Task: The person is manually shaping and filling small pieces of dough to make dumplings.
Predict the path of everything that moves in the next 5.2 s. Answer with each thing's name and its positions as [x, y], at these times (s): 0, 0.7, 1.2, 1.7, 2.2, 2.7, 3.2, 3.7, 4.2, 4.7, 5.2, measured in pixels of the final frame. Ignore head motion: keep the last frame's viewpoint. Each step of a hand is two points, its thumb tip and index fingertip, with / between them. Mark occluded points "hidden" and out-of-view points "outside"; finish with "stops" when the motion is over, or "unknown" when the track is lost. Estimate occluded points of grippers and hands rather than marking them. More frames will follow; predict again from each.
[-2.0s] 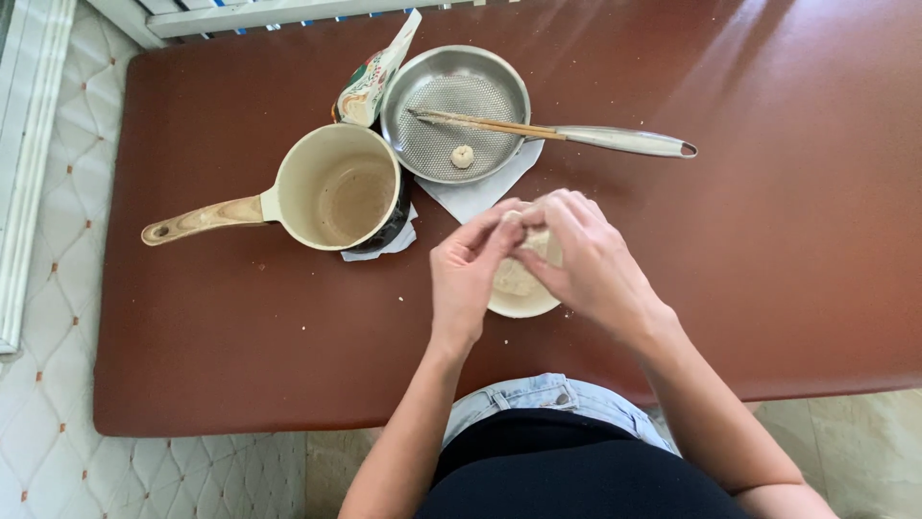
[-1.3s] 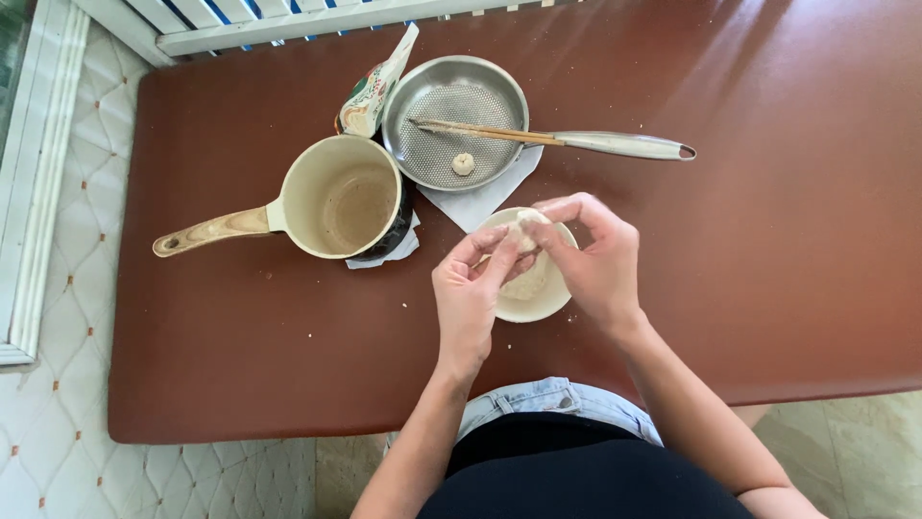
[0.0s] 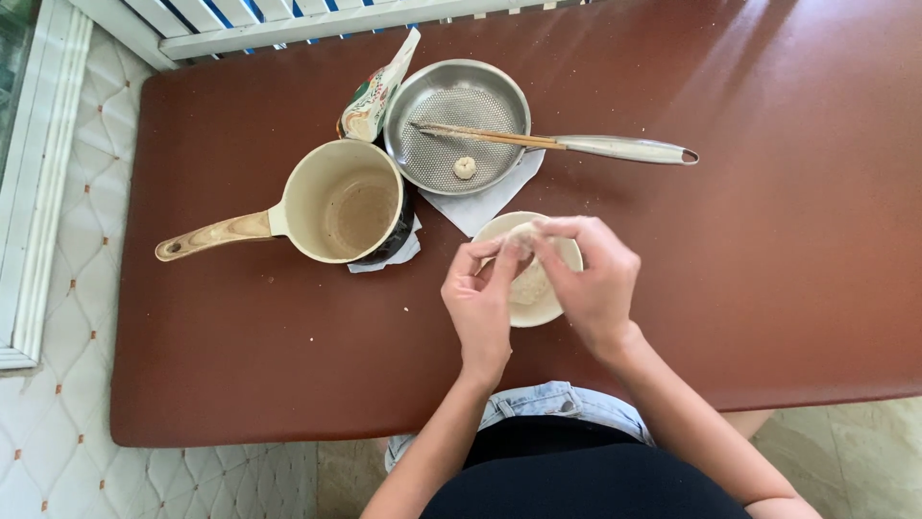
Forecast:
small white dough piece: [521, 236] [513, 246] [517, 241] [528, 229] [503, 231] [506, 234] hidden hidden hidden hidden [484, 257]
left hand: [512, 245]/[512, 242] [500, 250]/[497, 244] [525, 253]/[512, 226] [518, 252]/[516, 227] [497, 237]/[493, 213] [499, 241]/[497, 235] [464, 222]/[533, 178] [444, 217]/[509, 170] [450, 208]/[509, 191] [468, 217]/[500, 190] [475, 223]/[506, 225]
right hand: [535, 234]/[546, 223] [514, 266]/[512, 244] [540, 234]/[520, 224] [546, 233]/[543, 224] [547, 248]/[534, 234] [529, 246]/[522, 219] [477, 265]/[483, 201] [460, 278]/[421, 208] [494, 223]/[465, 163] [476, 271]/[459, 194] [518, 301]/[515, 299]

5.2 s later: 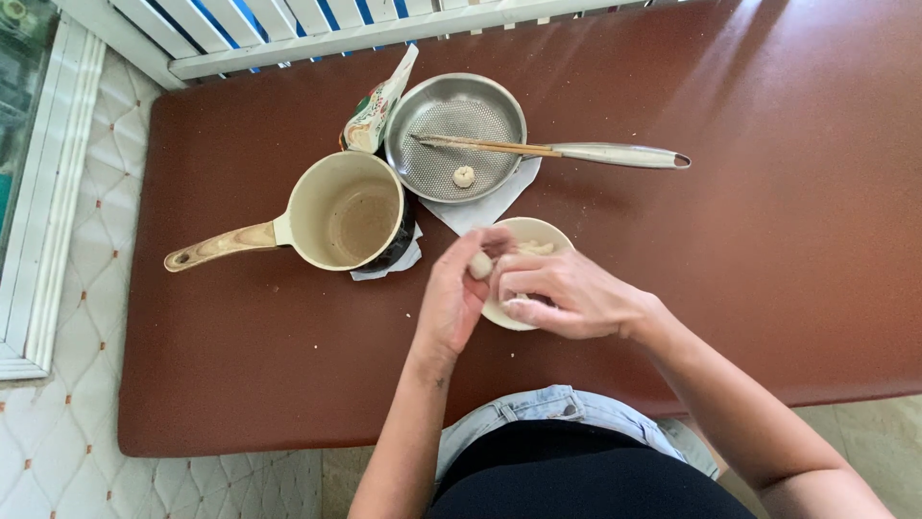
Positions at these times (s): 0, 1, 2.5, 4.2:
small white dough piece: [480, 265] hidden hidden [519, 243]
left hand: [470, 233]/[500, 234] [434, 228]/[502, 199] [443, 334]/[401, 266] [472, 204]/[525, 180]
right hand: [512, 308]/[511, 306] [481, 320]/[433, 266] [477, 236]/[445, 175] [578, 112]/[475, 97]

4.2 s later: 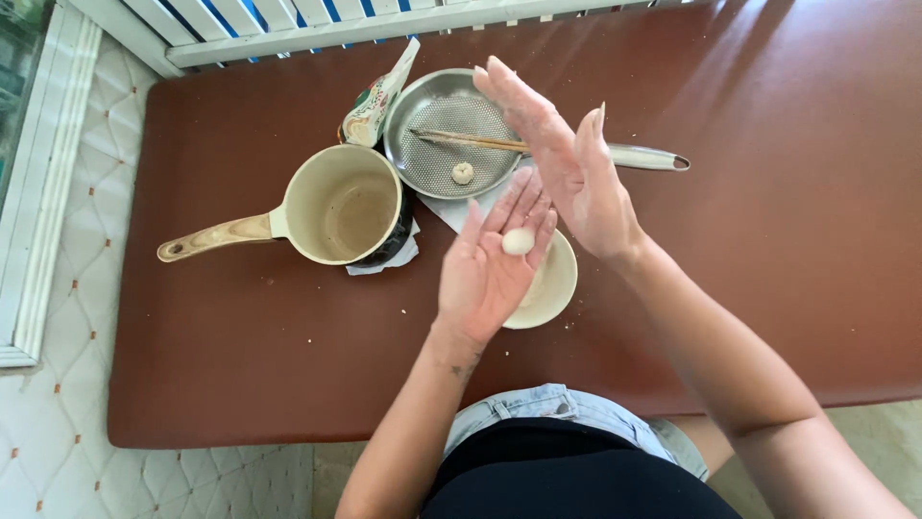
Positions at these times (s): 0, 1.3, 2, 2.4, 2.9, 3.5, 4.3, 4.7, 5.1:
small white dough piece: [519, 241] hidden [509, 241] hidden hidden hidden [522, 249] [507, 256] [493, 262]
left hand: [473, 201]/[526, 178] [442, 215]/[486, 186] [475, 199]/[512, 166] [480, 206]/[539, 167] [490, 211]/[529, 179] [458, 197]/[547, 167] [462, 219]/[529, 201] [463, 222]/[537, 182] [490, 230]/[547, 230]
right hand: [583, 107]/[480, 91] [454, 289]/[403, 248] [621, 81]/[522, 39] [444, 276]/[400, 212] [460, 214]/[427, 152] [437, 322]/[375, 257] [557, 152]/[453, 142] [470, 275]/[411, 201] [547, 221]/[454, 179]

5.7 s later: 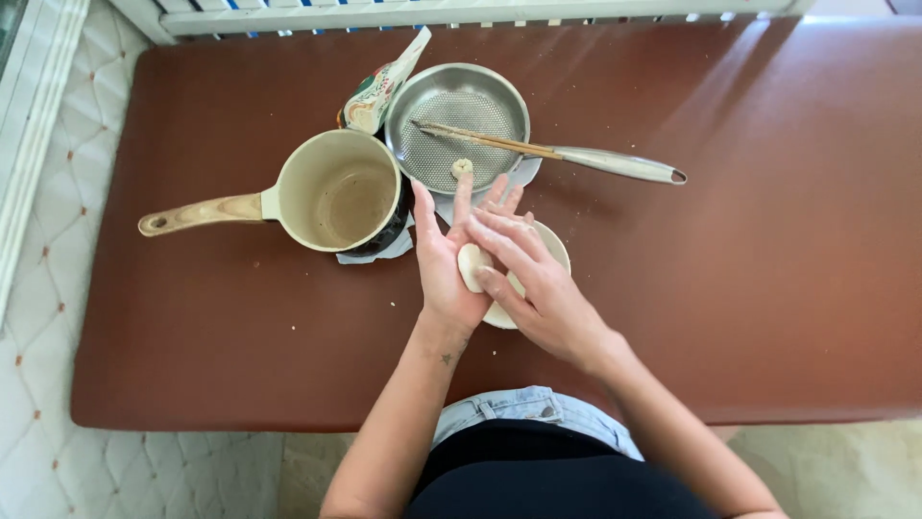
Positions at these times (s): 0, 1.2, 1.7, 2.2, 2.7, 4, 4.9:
small white dough piece: [474, 267] [501, 236] [509, 237] [515, 240] [509, 247] [512, 241] [507, 248]
left hand: [409, 192]/[468, 167] [492, 243]/[490, 227] [497, 249]/[497, 232] [502, 255]/[500, 240] [505, 257]/[500, 238] [495, 246]/[493, 231] [497, 252]/[479, 214]
right hand: [480, 280]/[468, 231] [506, 248]/[501, 236] [525, 236]/[512, 230] [527, 241]/[521, 238] [529, 239]/[522, 237] [519, 249]/[515, 239] [526, 243]/[516, 242]

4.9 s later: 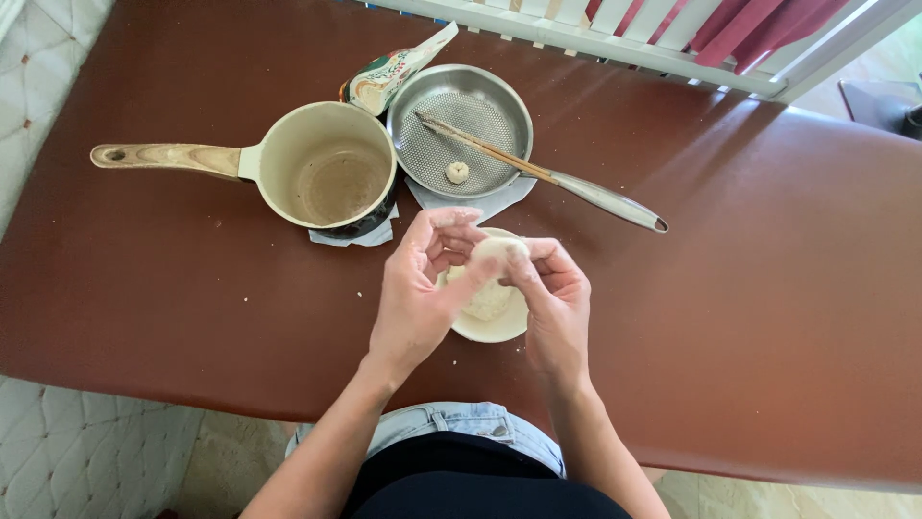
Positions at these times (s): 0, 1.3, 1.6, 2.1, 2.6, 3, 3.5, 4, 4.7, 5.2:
small white dough piece: [498, 257] [496, 263] [493, 261] [500, 259] [496, 250] [501, 259] [501, 264] [496, 257] [487, 251] [477, 250]
left hand: [490, 259]/[478, 216] [492, 278]/[474, 208] [487, 273]/[487, 251] [496, 270]/[477, 206] [491, 264]/[481, 222] [492, 265]/[483, 223] [487, 262]/[478, 217] [485, 255]/[475, 214] [470, 242]/[477, 238] [462, 242]/[468, 237]
right hand: [517, 256]/[506, 253] [512, 259]/[501, 262] [511, 257]/[502, 253] [513, 259]/[506, 255] [512, 256]/[505, 258] [513, 261]/[505, 260] [521, 249]/[503, 262] [523, 252]/[504, 246] [499, 263]/[494, 259] [501, 243]/[497, 246]

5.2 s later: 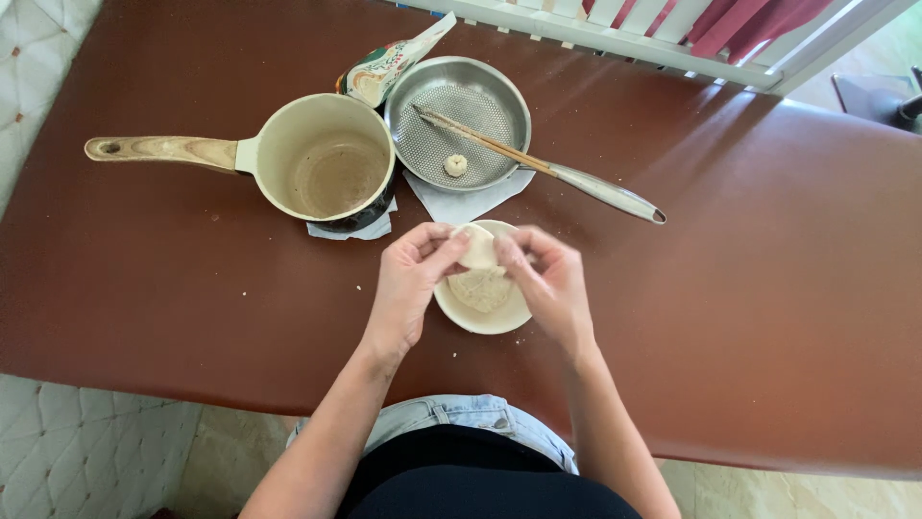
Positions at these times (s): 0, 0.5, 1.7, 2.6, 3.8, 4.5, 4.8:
small white dough piece: [477, 247] [449, 241] [351, 200] [513, 229] [497, 181] [498, 202] [499, 199]
pair of wooden chopsticks: [483, 140] [480, 137] [355, 191] stops
white and green flour bag: [386, 68] [386, 68] [386, 68] [383, 37] [265, 87] stops
left hand: [462, 239]/[468, 234] [431, 234]/[440, 228] [331, 204]/[340, 191] [357, 14]/[364, 18] [469, 166]/[476, 154] [488, 199]/[489, 192] [489, 197]/[489, 194]
right hand: [501, 240]/[498, 243] [511, 157]/[512, 148] [361, 152]/[371, 164] [527, 231]/[519, 238] [517, 185]/[508, 185] [507, 208]/[499, 206] [508, 205]/[500, 205]

